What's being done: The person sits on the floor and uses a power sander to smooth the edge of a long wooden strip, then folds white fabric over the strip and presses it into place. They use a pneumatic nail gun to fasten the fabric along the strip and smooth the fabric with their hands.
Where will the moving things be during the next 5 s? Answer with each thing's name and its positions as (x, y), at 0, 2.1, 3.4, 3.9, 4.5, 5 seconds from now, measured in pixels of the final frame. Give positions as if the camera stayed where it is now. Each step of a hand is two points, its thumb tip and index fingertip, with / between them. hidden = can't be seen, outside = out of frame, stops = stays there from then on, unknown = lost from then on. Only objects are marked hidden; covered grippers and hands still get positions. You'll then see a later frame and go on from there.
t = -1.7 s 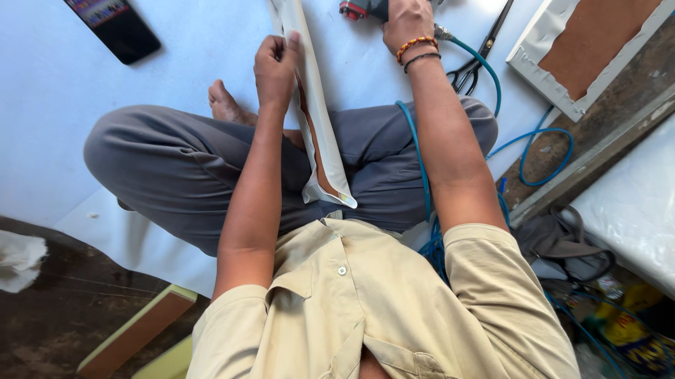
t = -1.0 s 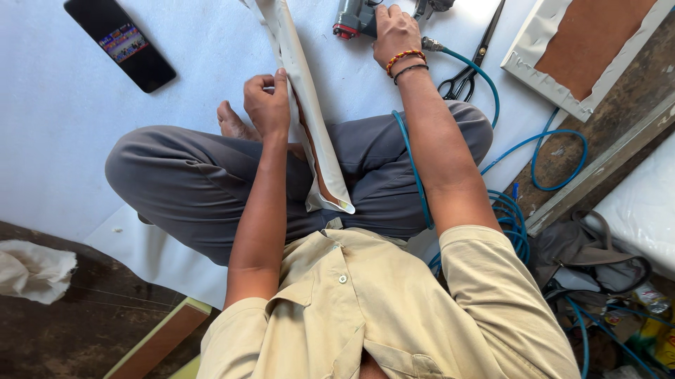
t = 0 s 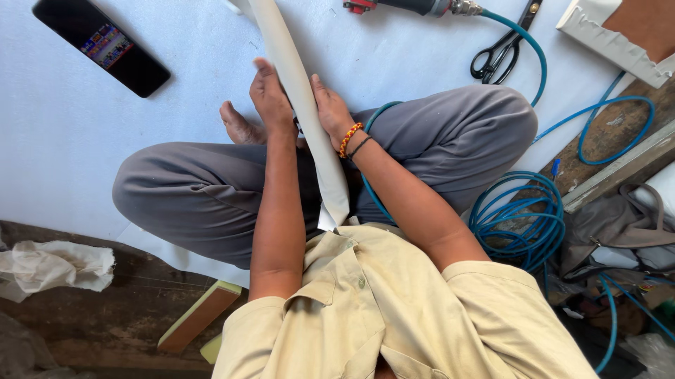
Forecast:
long wooden strip wrapped in white fabric: (299, 95) (336, 70) (344, 75) (331, 70) (307, 72) (307, 72)
gray and red pneumatic nail gun: (399, 4) hidden hidden outside outside outside
left hand: (254, 45)/(288, 72) (312, 35)/(301, 14) (314, 36)/(306, 17) (308, 35)/(296, 11) (436, 78)/(411, 22) (482, 118)/(478, 65)

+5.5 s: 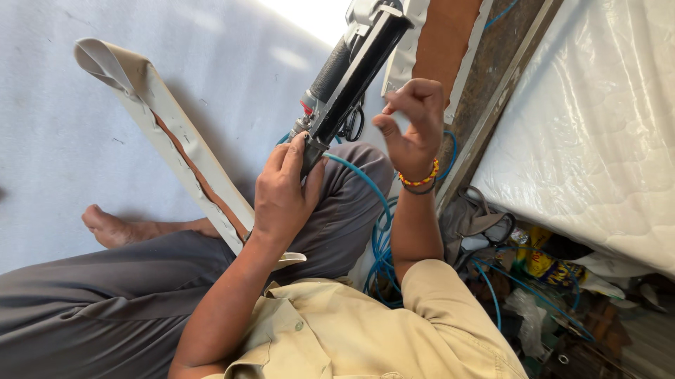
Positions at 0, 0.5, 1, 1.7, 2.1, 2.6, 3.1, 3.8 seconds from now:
gray and red pneumatic nail gun: (353, 72) (350, 89) (374, 107) (377, 107) (377, 105) (378, 110) (376, 113) (376, 138)
left hand: (322, 161)/(304, 131) (318, 169)/(302, 140) (334, 181)/(322, 153) (330, 162)/(323, 141) (331, 162)/(324, 140) (332, 165)/(325, 143) (330, 168)/(321, 142) (325, 187)/(322, 159)
right hand: (374, 116)/(389, 94) (384, 110)/(384, 112) (395, 115)/(376, 107) (394, 108)/(376, 103) (394, 106)/(376, 102) (393, 109)/(375, 101) (392, 112)/(374, 101) (381, 127)/(378, 109)

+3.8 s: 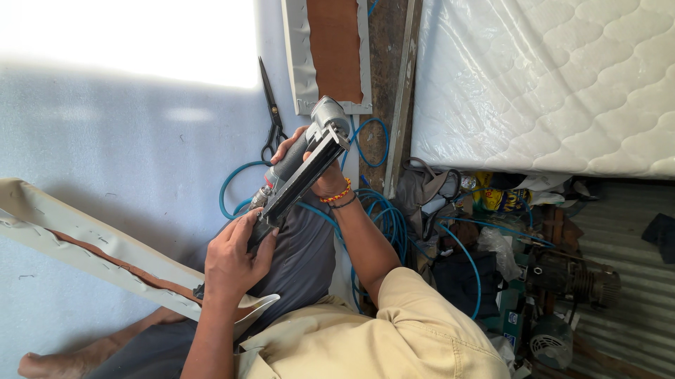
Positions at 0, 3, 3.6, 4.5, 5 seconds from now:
gray and red pneumatic nail gun: (303, 168) outside (197, 176) (234, 169) (202, 174)
left hand: (273, 232)/(259, 208) (43, 274)/(23, 266) (218, 253)/(176, 233) (235, 279)/(218, 251) (138, 269)/(139, 238)
right hand: (304, 156)/(295, 138) outside (220, 206)/(191, 210) (237, 118)/(192, 130) (225, 152)/(197, 163)

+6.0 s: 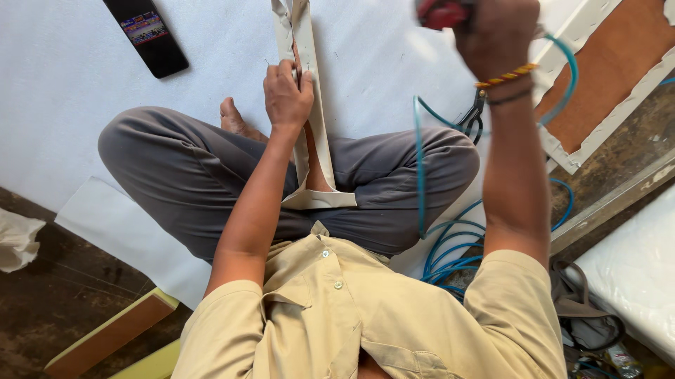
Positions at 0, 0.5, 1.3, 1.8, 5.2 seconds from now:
long wooden strip wrapped in white fabric: (306, 97) (304, 99) (311, 105) (307, 110) (329, 104)
gray and red pneumatic nail gun: (454, 13) (408, 25) (397, 46) (390, 57) hidden
left hand: (309, 74)/(296, 68) (284, 47)/(284, 47) (314, 64)/(309, 81) (295, 65)/(298, 86) (322, 59)/(318, 62)
right hand: (460, 21)/(468, 11) (403, 30)/(409, 25) (378, 84)/(389, 49) (304, 71)/(316, 53) unknown

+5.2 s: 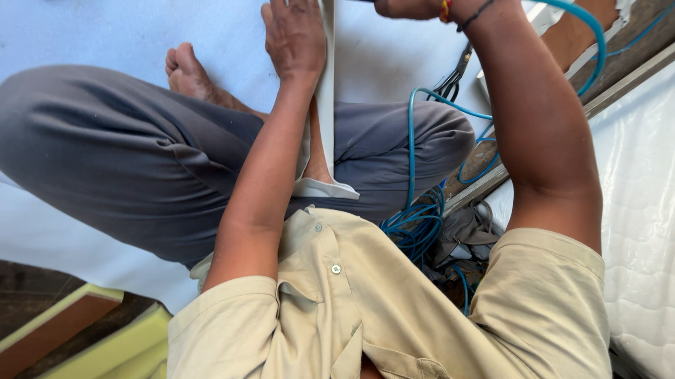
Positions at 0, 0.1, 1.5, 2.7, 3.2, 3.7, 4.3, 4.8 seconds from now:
long wooden strip wrapped in white fabric: (319, 58) (320, 54) (315, 70) (295, 86) (307, 79) (316, 77) (318, 84) (319, 73)
gray and red pneumatic nail gun: hidden hidden (409, 32) hidden hidden (427, 41) (356, 62) (382, 52)
left hand: outside outside (331, 41)/(303, 44) (293, 30)/(285, 54) (310, 40)/(284, 17) (313, 37)/(304, 19) (314, 36)/(310, 21) (311, 26)/(308, 14)

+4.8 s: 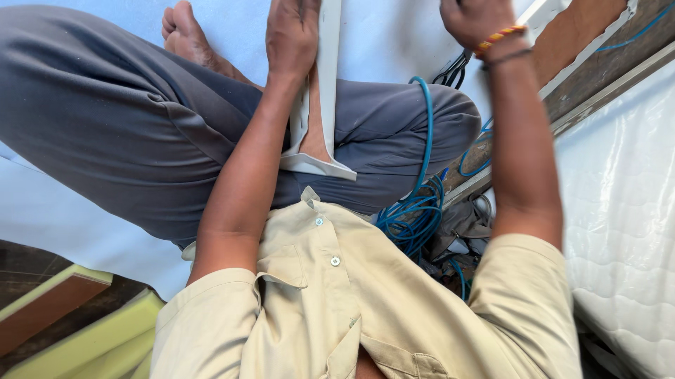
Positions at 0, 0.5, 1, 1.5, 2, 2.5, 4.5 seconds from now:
long wooden strip wrapped in white fabric: (324, 44) (310, 37) (284, 14) (271, 10) (288, 38) (285, 58) (304, 62)
gray and red pneumatic nail gun: (392, 19) (424, 9) (424, 9) hidden hidden hidden hidden
left hand: outside outside (260, 29)/(265, 46) (244, 22)/(251, 39) (270, 28)/(289, 56) (274, 36)/(293, 51) (289, 48)/(289, 71)

